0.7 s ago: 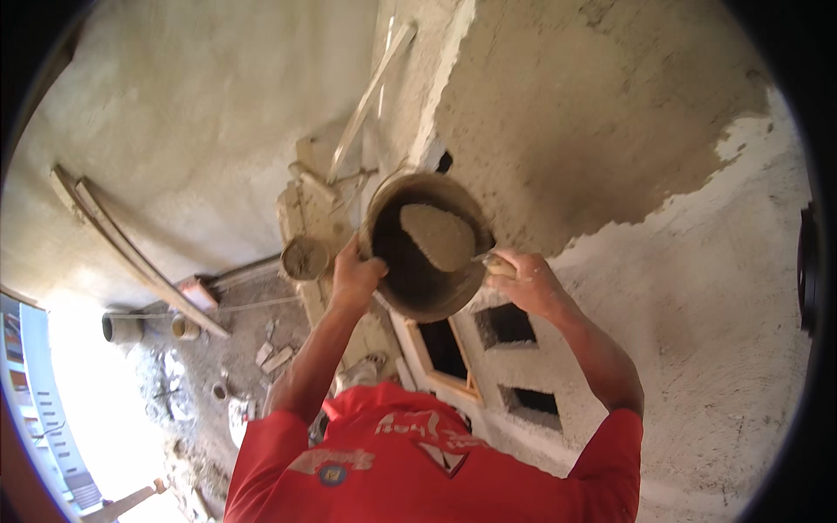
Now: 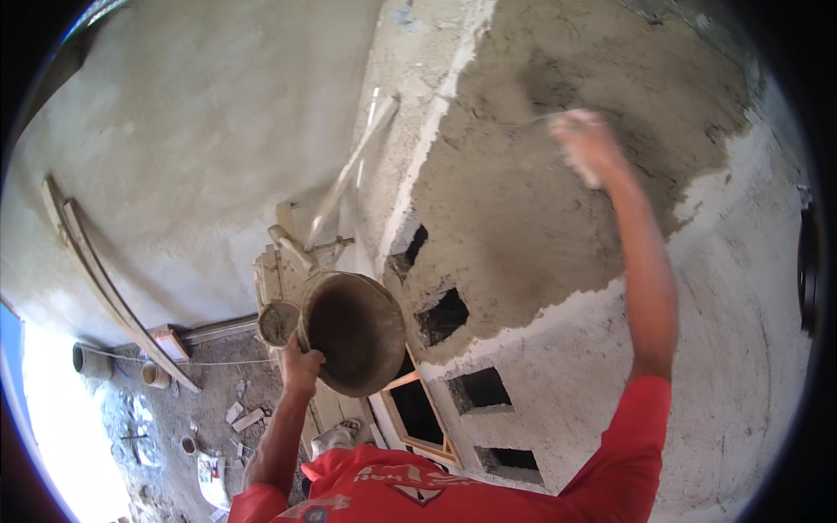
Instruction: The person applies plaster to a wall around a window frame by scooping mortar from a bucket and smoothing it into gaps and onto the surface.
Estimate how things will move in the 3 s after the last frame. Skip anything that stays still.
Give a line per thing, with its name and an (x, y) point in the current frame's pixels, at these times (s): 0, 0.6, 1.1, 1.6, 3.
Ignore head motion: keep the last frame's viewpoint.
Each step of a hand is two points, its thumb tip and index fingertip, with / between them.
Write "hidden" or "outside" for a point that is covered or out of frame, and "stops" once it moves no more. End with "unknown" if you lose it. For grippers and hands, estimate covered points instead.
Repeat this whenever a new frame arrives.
mortar bucket: (352, 333) (404, 335) (438, 341) (421, 314) (458, 339)
trowel with wooden handle: (543, 119) (444, 328) (446, 364) (436, 319) (487, 338)
left hand: (317, 356)/(309, 326) (365, 345)/(363, 315) (402, 344)/(403, 311) (374, 333)/(375, 300) (422, 338)/(426, 309)
right hand: (563, 124)/(565, 116) (488, 342)/(477, 325) (449, 382)/(443, 361) (479, 352)/(477, 322) (509, 361)/(507, 351)

